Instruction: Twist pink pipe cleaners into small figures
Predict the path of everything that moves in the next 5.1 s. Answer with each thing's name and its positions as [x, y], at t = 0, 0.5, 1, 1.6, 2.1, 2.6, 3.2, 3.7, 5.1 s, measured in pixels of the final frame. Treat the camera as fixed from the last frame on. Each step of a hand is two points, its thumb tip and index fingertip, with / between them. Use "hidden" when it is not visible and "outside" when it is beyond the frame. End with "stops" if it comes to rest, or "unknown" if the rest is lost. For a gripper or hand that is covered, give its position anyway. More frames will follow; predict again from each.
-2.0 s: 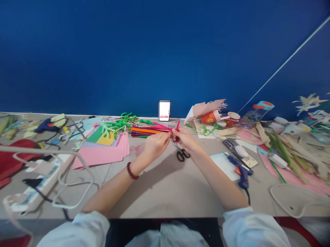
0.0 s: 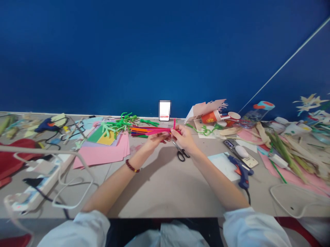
pink pipe cleaner figure: [170, 130] [161, 142] [173, 131] [163, 138] [172, 132] [171, 130] [172, 129] [165, 138] [172, 129]
left hand: [169, 134]/[170, 136] [160, 140]/[160, 142] [171, 135]/[170, 138] [163, 135]/[162, 136] [169, 137]/[166, 142] [169, 133]/[169, 135] [170, 136]/[171, 136] [164, 133]/[165, 135] [169, 132]/[166, 137]
right hand: [171, 129]/[174, 132] [165, 143]/[166, 144] unknown

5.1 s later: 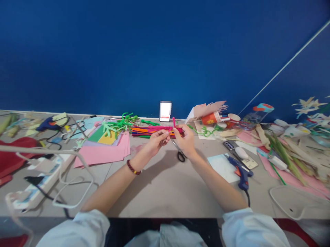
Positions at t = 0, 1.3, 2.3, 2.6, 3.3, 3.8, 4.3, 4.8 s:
pink pipe cleaner figure: [173, 130] [170, 130] [167, 131] [168, 131] [170, 133] [169, 139] [172, 135] [168, 134]
left hand: [169, 133]/[167, 137] [168, 135]/[169, 136] [168, 135]/[168, 137] [169, 135]/[168, 136] [169, 134]/[168, 140] [172, 139]/[171, 145] [167, 139]/[167, 141] [169, 133]/[164, 141]
right hand: [175, 128]/[175, 130] [169, 133]/[169, 133] [171, 135]/[167, 133] [170, 134]/[168, 133] [176, 134]/[170, 128] [173, 137]/[174, 138] [170, 134]/[173, 138] [172, 135]/[169, 125]

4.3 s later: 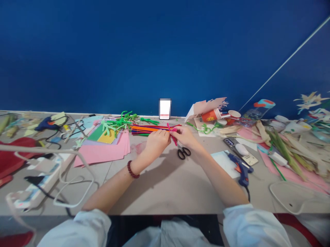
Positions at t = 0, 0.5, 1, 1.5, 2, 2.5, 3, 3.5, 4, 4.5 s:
left hand: [167, 137]/[167, 139] [169, 131]/[164, 139] [171, 134]/[171, 142] [173, 136]/[172, 142] [172, 136]/[172, 143] [171, 131]/[170, 141] [171, 130]/[172, 133] [168, 129]/[168, 127] [169, 129]/[166, 131] [169, 129]/[166, 132]
right hand: [170, 132]/[173, 136] [172, 132]/[169, 123] [172, 133]/[174, 135] [173, 134]/[174, 136] [172, 133]/[174, 135] [173, 129]/[175, 134] [174, 125]/[172, 126] [172, 127]/[170, 129] [169, 133]/[169, 130] [171, 132]/[166, 131]

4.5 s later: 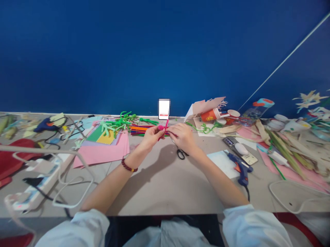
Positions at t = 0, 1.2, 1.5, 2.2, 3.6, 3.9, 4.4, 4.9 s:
left hand: [168, 130]/[165, 132] [163, 130]/[165, 127] [164, 129]/[166, 124] [161, 131]/[164, 126] [159, 130]/[163, 128] [159, 132]/[163, 128] [159, 135]/[165, 132] [161, 133]/[165, 131]
right hand: [170, 132]/[165, 131] [170, 130]/[168, 130] [169, 130]/[168, 129] [168, 132]/[166, 131] [165, 133]/[166, 141] [165, 134]/[166, 141] [165, 137]/[164, 140] [166, 135]/[163, 138]

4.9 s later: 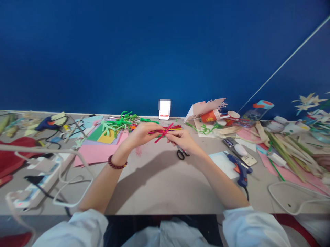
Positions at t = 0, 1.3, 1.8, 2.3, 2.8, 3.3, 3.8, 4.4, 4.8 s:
pink pipe cleaner figure: [164, 133] [167, 131] [167, 131] [171, 133] [169, 131] [170, 132] [173, 137] [171, 134] [170, 134]
left hand: [162, 134]/[166, 132] [166, 132]/[167, 129] [168, 132]/[167, 130] [172, 135]/[170, 135] [169, 132]/[169, 133] [170, 132]/[169, 132] [174, 139]/[173, 138] [170, 133]/[168, 129] [168, 130]/[168, 129]
right hand: [166, 136]/[163, 138] [168, 131]/[169, 129] [172, 131]/[170, 122] [174, 135]/[170, 132] [173, 132]/[169, 131] [175, 133]/[170, 124] [176, 139]/[175, 136] [173, 132]/[173, 132] [173, 130]/[170, 130]

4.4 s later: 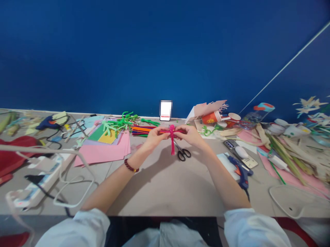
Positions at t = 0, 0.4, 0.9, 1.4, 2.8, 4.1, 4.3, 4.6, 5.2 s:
pink pipe cleaner figure: [172, 135] [171, 135] [172, 133] [167, 129] [164, 130] [165, 130] [167, 134] [168, 132] [166, 128]
left hand: [171, 134]/[169, 130] [169, 131]/[169, 130] [173, 139]/[173, 136] [169, 133]/[168, 131] [166, 128]/[165, 129] [169, 132]/[167, 134] [169, 136]/[168, 138] [167, 131]/[167, 132] [168, 130]/[167, 131]
right hand: [174, 133]/[174, 133] [175, 131]/[171, 131] [176, 128]/[174, 128] [168, 137]/[170, 136] [172, 133]/[169, 132] [171, 134]/[167, 137] [170, 138]/[168, 141] [171, 133]/[169, 135] [171, 133]/[168, 134]

